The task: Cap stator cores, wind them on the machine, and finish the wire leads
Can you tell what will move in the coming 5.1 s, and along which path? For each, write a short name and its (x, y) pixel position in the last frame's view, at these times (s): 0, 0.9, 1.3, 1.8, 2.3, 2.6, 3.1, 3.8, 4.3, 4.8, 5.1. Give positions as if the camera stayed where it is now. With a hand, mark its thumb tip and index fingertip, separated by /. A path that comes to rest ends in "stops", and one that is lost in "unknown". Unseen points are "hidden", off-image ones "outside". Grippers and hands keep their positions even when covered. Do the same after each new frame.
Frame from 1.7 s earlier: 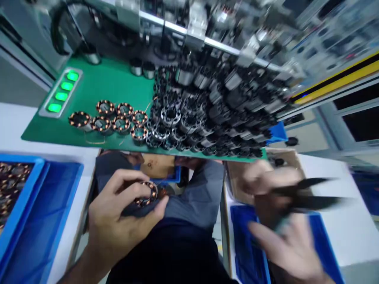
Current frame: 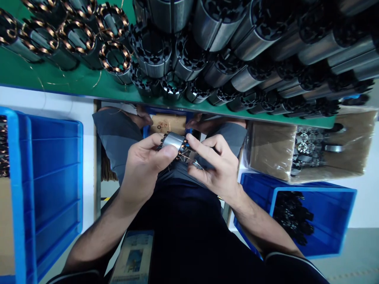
blue-handled wire cutters: (194, 162) (178, 145) (176, 152) (171, 158) (187, 159) (186, 166) (190, 168) (185, 161) (187, 146) (172, 159) (172, 160)
copper-wound stator: (174, 145) outside outside hidden hidden hidden hidden hidden hidden hidden hidden
copper-wound stator: (11, 33) (11, 33) (11, 33) (10, 39) (41, 110) (142, 158) (156, 164) (164, 144) (113, 136) outside hidden
left hand: (185, 141)/(175, 150) outside outside outside (11, 105)/(24, 113) (165, 158)/(149, 163) (176, 163)/(162, 166) (172, 141)/(166, 146) (101, 132)/(108, 138) outside outside
right hand: (186, 160)/(180, 135) (173, 151)/(169, 138) (173, 161)/(169, 149) (170, 163)/(163, 159) (184, 173)/(169, 156) (189, 176)/(166, 150) (188, 177)/(165, 154) (181, 161)/(171, 134) (182, 155)/(177, 132) (173, 164)/(164, 149) (173, 166)/(163, 152)

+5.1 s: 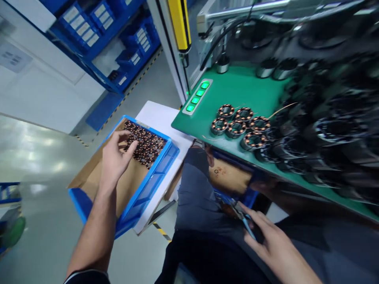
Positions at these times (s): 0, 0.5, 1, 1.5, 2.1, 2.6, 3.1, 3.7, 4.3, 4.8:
blue-handled wire cutters: (243, 218) (262, 238) (297, 249) (291, 243) (286, 235) (269, 212) (245, 213) (242, 223) (284, 234) (293, 241)
copper-wound stator: (219, 127) (213, 128) (260, 218) (257, 217) (275, 210) (175, 156) (119, 148) hidden hidden hidden
copper-wound stator: (226, 112) (226, 112) (226, 112) (226, 112) (226, 112) (226, 112) (226, 112) (226, 113) (247, 196) (260, 212)
left hand: (140, 142)/(135, 135) (224, 139)/(219, 139) (285, 229)/(266, 224) (279, 230)/(263, 224) (291, 217)/(276, 215) (178, 157)/(173, 159) (128, 139)/(121, 145) (231, 120)/(230, 114) (265, 210)/(260, 208) (279, 227)/(275, 220)
right hand: (244, 225)/(234, 203) (258, 240)/(247, 211) (281, 250)/(272, 209) (281, 247)/(265, 211) (273, 230)/(293, 206) (261, 218)/(257, 192) (242, 217)/(235, 196) (245, 234)/(232, 204) (275, 239)/(263, 202) (288, 251)/(272, 208)

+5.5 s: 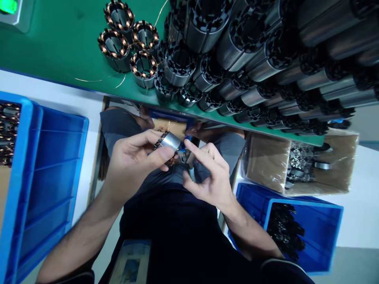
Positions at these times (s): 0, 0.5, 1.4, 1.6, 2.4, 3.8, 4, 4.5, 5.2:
blue-handled wire cutters: (188, 160) (189, 159) (175, 157) (178, 158) (192, 165) (182, 160) (186, 158) (184, 149) (176, 153)
copper-wound stator: (169, 145) (174, 143) outside outside hidden hidden hidden hidden hidden
copper-wound stator: (115, 48) (115, 48) (115, 48) (115, 48) (102, 90) (167, 142) (169, 143) (89, 138) outside
left hand: (177, 145)/(171, 149) (189, 140)/(182, 145) outside outside (128, 102)/(122, 102) (177, 142)/(170, 146) (181, 144)/(174, 146) (90, 134)/(90, 140) outside
right hand: (185, 167)/(180, 138) (185, 161)/(184, 133) (174, 164)/(167, 148) (176, 164)/(169, 149) (190, 171)/(179, 151) (180, 162)/(176, 134) (182, 160)/(178, 134) (175, 156)/(174, 136) (170, 161)/(171, 145)

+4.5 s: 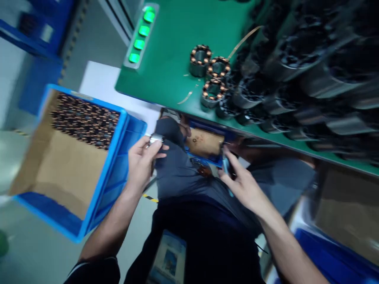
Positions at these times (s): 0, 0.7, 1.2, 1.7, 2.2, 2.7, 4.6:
blue-handled wire cutters: (227, 164) (216, 167) (207, 174) (235, 183) (243, 188) (245, 183) hidden
copper-wound stator: (156, 141) (48, 136) hidden hidden hidden hidden hidden
copper-wound stator: (200, 60) (200, 60) (200, 60) (189, 113) (216, 170) (212, 166) (49, 141)
left hand: (158, 139)/(154, 142) (46, 126)/(43, 133) (177, 75)/(183, 61) (206, 120)/(198, 118) (243, 180)/(218, 175) (232, 179)/(218, 173) (67, 135)/(50, 133)
right hand: (217, 169)/(217, 149) (209, 173)/(210, 157) (206, 185)/(200, 160) (231, 192)/(221, 163) (234, 197)/(225, 160) (237, 191)/(223, 161) unknown

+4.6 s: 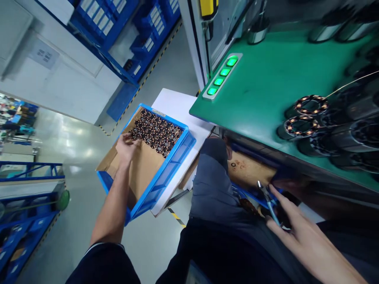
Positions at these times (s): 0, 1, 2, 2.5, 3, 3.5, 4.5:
blue-handled wire cutters: hidden (337, 248) (326, 234) (333, 238) (294, 208) (270, 205) (327, 249)
copper-wound stator: (299, 128) (310, 193) (322, 200) (331, 211) (182, 149) (134, 143) hidden
copper-wound stator: (310, 106) (310, 106) (310, 106) (310, 106) (310, 106) (310, 106) (295, 166)
left hand: (140, 138)/(131, 135) (318, 206)/(306, 204) (328, 201)/(304, 196) (352, 219)/(319, 208) (185, 152)/(176, 151) (143, 140)/(136, 142) (308, 181)/(282, 174)

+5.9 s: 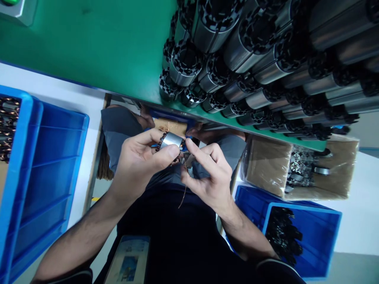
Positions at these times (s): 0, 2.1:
blue-handled wire cutters: (188, 162) (188, 142)
left hand: (184, 143)/(176, 146) outside
right hand: (182, 163)/(178, 138) (175, 147)/(178, 142)

